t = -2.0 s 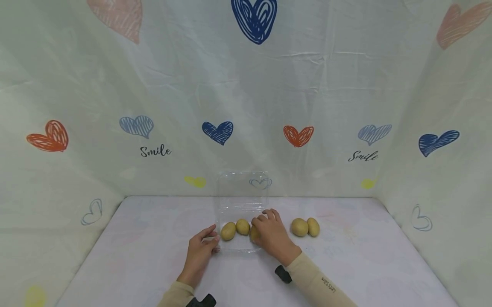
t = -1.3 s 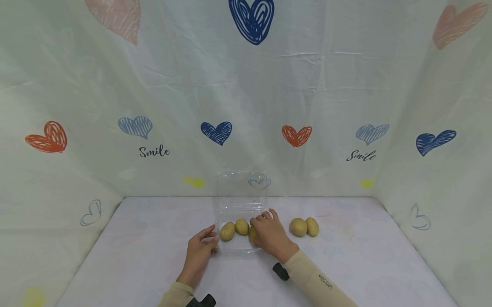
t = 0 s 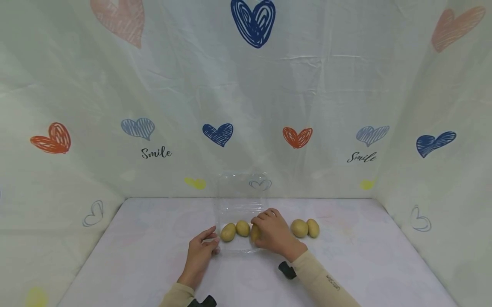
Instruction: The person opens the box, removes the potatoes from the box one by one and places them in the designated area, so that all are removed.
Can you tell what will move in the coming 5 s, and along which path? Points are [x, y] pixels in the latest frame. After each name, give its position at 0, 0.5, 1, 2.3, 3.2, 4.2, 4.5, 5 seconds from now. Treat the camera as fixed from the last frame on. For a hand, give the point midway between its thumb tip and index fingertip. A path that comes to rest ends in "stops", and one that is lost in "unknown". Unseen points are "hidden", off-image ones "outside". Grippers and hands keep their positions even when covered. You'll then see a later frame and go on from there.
yellow potato: [257, 234] [261, 229] [270, 227] [306, 228] [324, 229] stops
right hand: [252, 235] [256, 233] [266, 230] [303, 231] [322, 232] stops

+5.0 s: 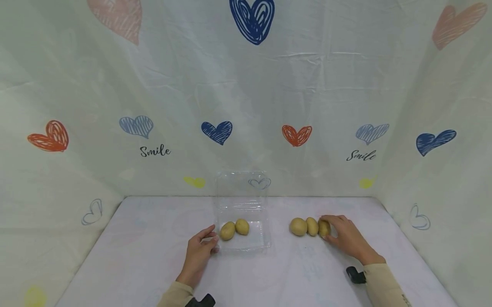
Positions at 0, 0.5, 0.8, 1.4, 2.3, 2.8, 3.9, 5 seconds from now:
right hand: [322, 231] [322, 230] [315, 230] [294, 232] [260, 232] [247, 233] [239, 233] [241, 235]

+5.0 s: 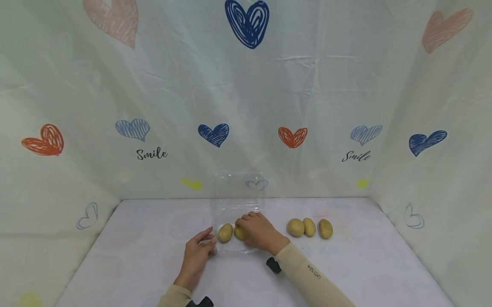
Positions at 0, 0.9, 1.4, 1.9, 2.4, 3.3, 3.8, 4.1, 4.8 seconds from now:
yellow potato: [241, 231] [248, 224] [263, 226] [277, 229] [291, 233] [299, 244] stops
right hand: [238, 236] [244, 230] [259, 230] [274, 233] [288, 237] [297, 248] [296, 250] [296, 249] [262, 237]

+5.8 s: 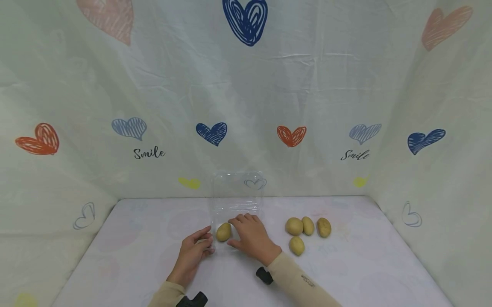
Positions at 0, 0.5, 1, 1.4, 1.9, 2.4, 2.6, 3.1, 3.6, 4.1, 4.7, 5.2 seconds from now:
yellow potato: [224, 232] [224, 232] [224, 233] [225, 236] [233, 235] [250, 234] [257, 234] [277, 233] [296, 237] [311, 242] [313, 246] [313, 246]
right hand: [226, 235] [221, 236] [220, 237] [219, 237] [227, 237] [244, 238] [251, 238] [272, 238] [293, 240] [307, 244] [310, 250] [309, 250]

